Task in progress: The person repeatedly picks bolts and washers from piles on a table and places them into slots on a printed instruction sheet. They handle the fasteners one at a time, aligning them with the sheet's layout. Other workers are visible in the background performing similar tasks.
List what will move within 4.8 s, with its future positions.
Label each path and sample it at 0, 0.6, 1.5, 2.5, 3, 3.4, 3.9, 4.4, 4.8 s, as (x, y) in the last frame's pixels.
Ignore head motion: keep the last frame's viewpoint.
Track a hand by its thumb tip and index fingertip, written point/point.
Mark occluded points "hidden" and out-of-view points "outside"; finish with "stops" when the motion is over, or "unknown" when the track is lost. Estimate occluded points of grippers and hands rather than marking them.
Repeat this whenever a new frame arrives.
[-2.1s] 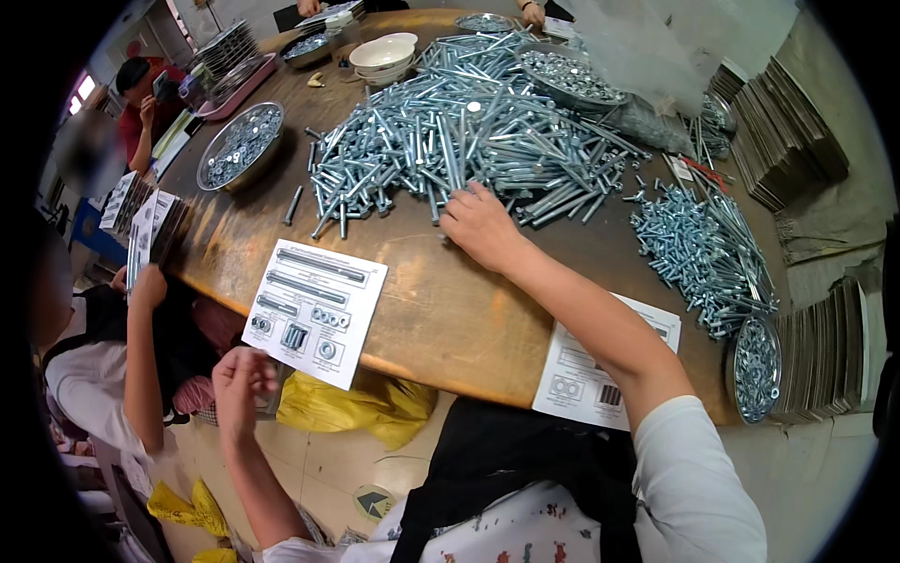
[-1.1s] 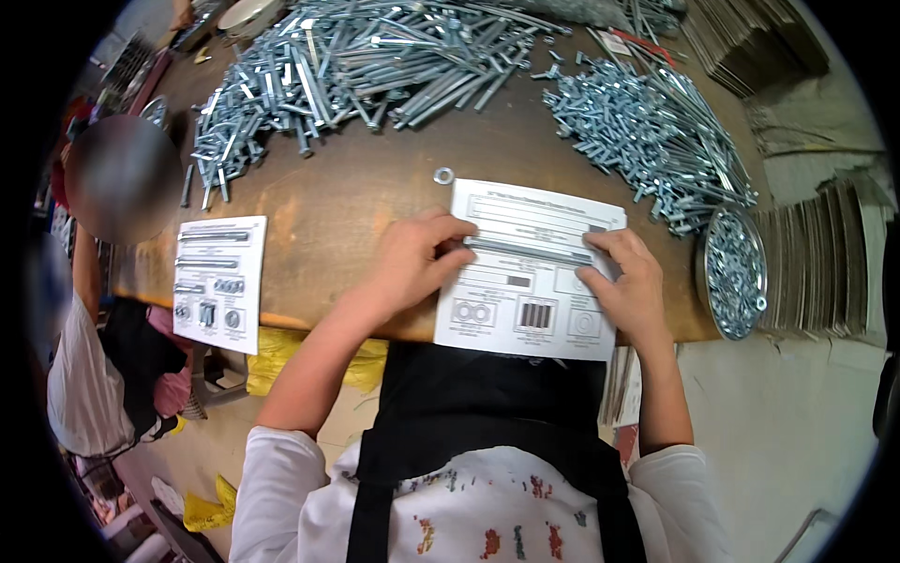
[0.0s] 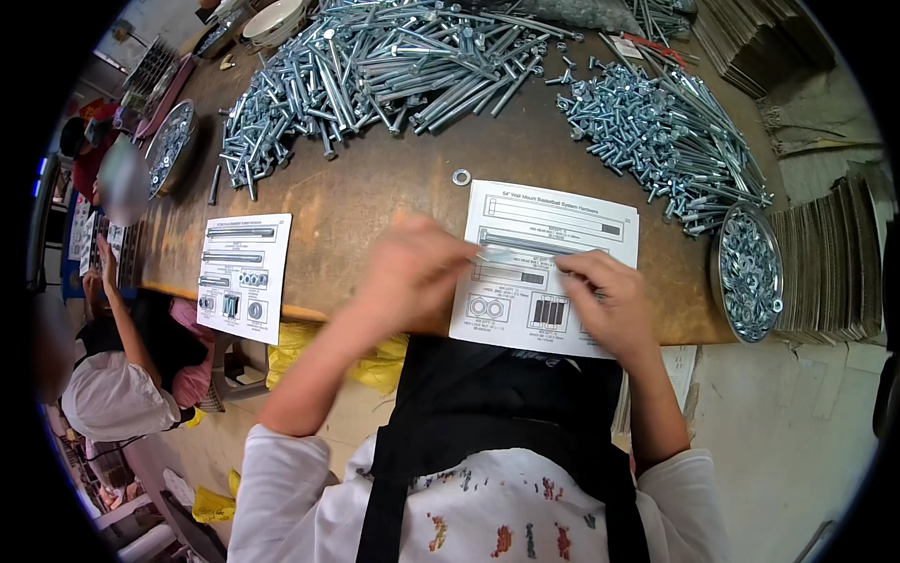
short steel bolt: (509, 260) (498, 275) (508, 275) stops
long steel bolt: hidden hidden (693, 159) (553, 219) stops
small steel screw: hidden hidden hidden hidden hidden (645, 194) (582, 294) (555, 314) (555, 314)
small steel screw: hidden hidden hidden hidden hidden (582, 147) (570, 219) (548, 312) (548, 312)
left hand: (462, 268)/(469, 253) (470, 286)/(471, 268) (448, 203)/(453, 204) (485, 215)/(488, 199) (580, 157)/(572, 149) (589, 158)/(581, 146) (562, 284)/(567, 271) (582, 166)/(573, 159) (542, 217)/(541, 207)
right hand: (567, 280)/(562, 264) (528, 289)/(522, 279) (695, 169)/(690, 145) (614, 236)/(611, 225) (616, 151)/(620, 151) (655, 188)/(654, 187) (594, 287)/(594, 283) (617, 161)/(617, 156) (614, 209)/(614, 208)

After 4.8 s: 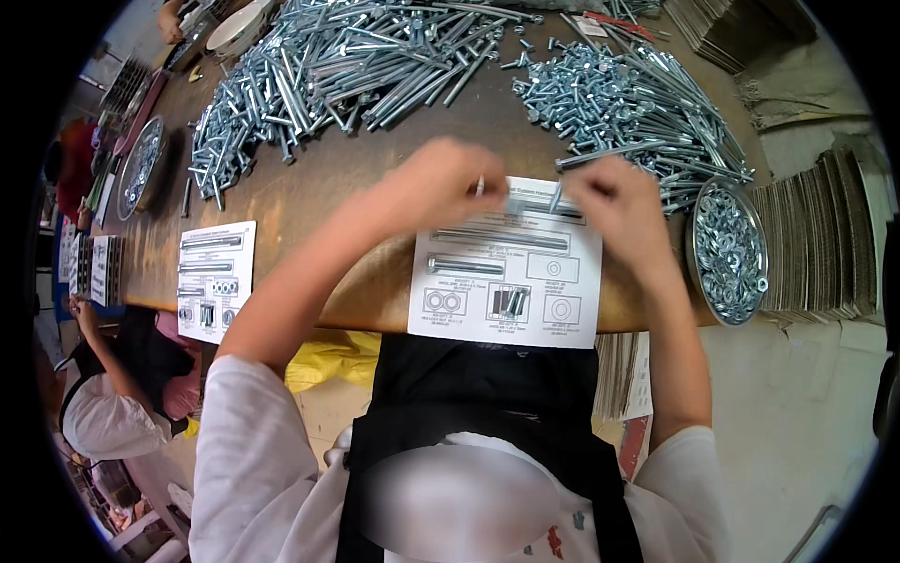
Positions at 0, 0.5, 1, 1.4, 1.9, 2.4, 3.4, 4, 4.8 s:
small steel screw: (557, 197) (504, 304) stops
small steel screw: (480, 186) (497, 304) stops
steel hex nut: hidden hidden hidden hidden hidden (511, 121) (451, 306) stops
small stack of washers: hidden hidden hidden hidden hidden hidden (736, 262) (702, 258) (612, 263)
left hand: (498, 204)/(497, 194) (492, 331)/(502, 280) (501, 321)/(520, 267) (500, 326)/(518, 279) (480, 100)/(489, 78) (504, 72)/(508, 57) (446, 286)/(444, 276) (604, 268)/(608, 246) (584, 233)/(598, 231)
right hand: (573, 190)/(574, 189) (527, 320)/(526, 290) (518, 320)/(518, 289) (523, 304)/(525, 293) (532, 95)/(535, 92) (517, 136)/(523, 125) (719, 270)/(718, 263) (681, 267)/(686, 262) (715, 239)/(717, 239)

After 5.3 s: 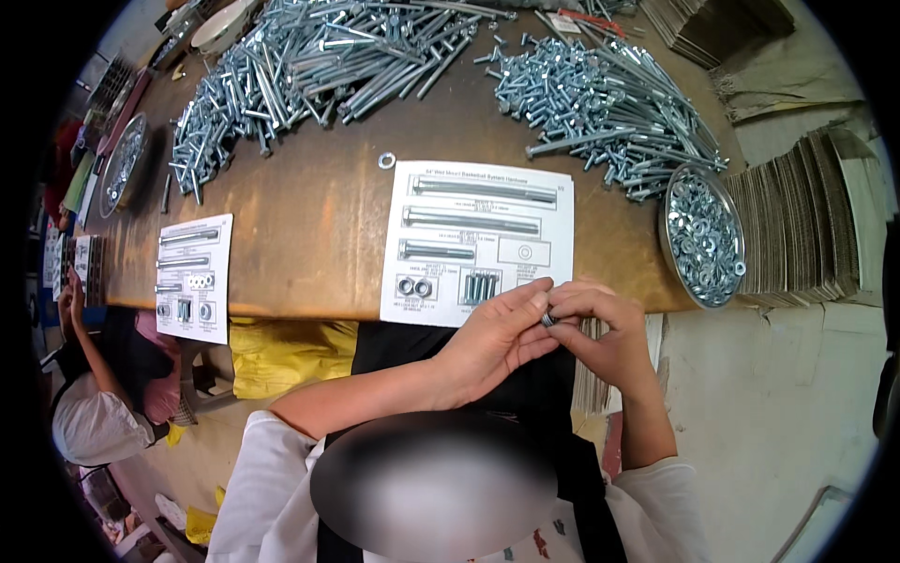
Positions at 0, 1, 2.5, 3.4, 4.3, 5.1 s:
printed hardware sheet: (478, 245) (478, 244) (246, 280) (168, 271) stops
medium steel bolt: (471, 221) (472, 222) (238, 259) (165, 257) stops
short steel bolt: (436, 251) (439, 252) (220, 287) (153, 278) stops
long steel bolt: (485, 190) (487, 192) (247, 229) (170, 234) stops
small steel screw: (492, 287) (495, 289) (274, 303) hidden hidden hidden
small steel screw: (485, 287) (488, 289) (271, 303) hidden hidden hidden
small steel screw: (477, 287) (481, 289) (268, 305) hidden hidden hidden
small steel screw: (468, 286) (472, 288) (264, 306) hidden hidden hidden
steel hex nut: (423, 289) (425, 290) (227, 312) hidden hidden hidden
steel hex nut: (405, 286) (408, 287) (219, 312) hidden hidden hidden
small stack of washers: (548, 320) (532, 294) (269, 315) (182, 300) stops
left hand: (537, 291)/(561, 288) (375, 303)/(378, 300) (225, 335)/(231, 331) (153, 351)/(160, 342) (409, 196)/(414, 180) (431, 106)/(417, 100)
right hand: (554, 326)/(556, 308) (583, 191)/(577, 185) (337, 197)/(331, 195) (274, 204)/(265, 184) (506, 192)/(505, 184) (575, 191)/(579, 174)

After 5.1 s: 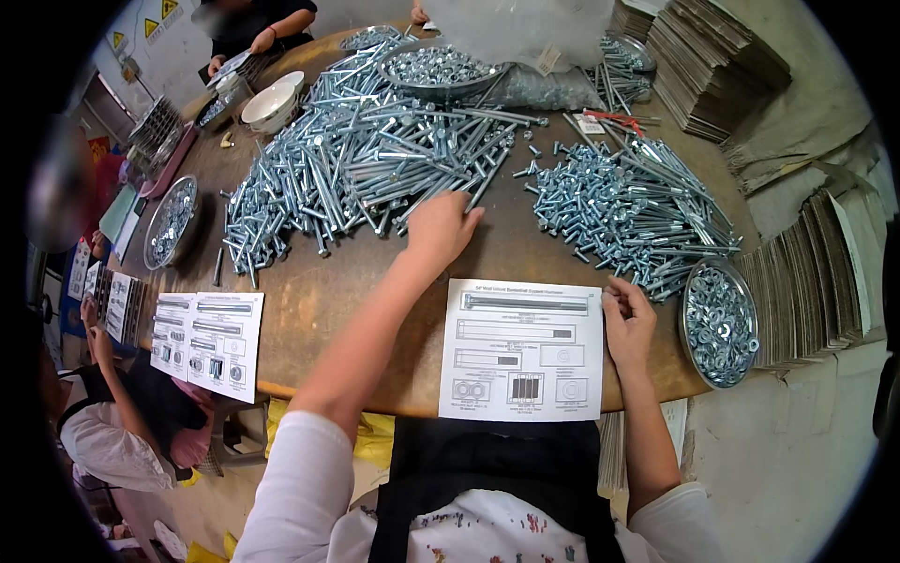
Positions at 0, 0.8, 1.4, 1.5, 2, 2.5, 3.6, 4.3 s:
steel hex nuts: hidden hidden hidden hidden hidden hidden (508, 141) (495, 330)
left hand: (476, 219)/(462, 212) (456, 338)/(456, 328) (348, 258)/(330, 248) (334, 252)/(314, 244) (255, 274)/(237, 256) (466, 377)/(459, 349) (471, 257)/(474, 250) (415, 359)/(421, 351)
right hand: (603, 297)/(607, 281) (522, 331)/(515, 318) (534, 330)/(526, 316) (535, 327)/(528, 315) (582, 313)/(579, 304) (509, 368)/(507, 358) (509, 152)/(505, 140) (503, 333)/(493, 312)

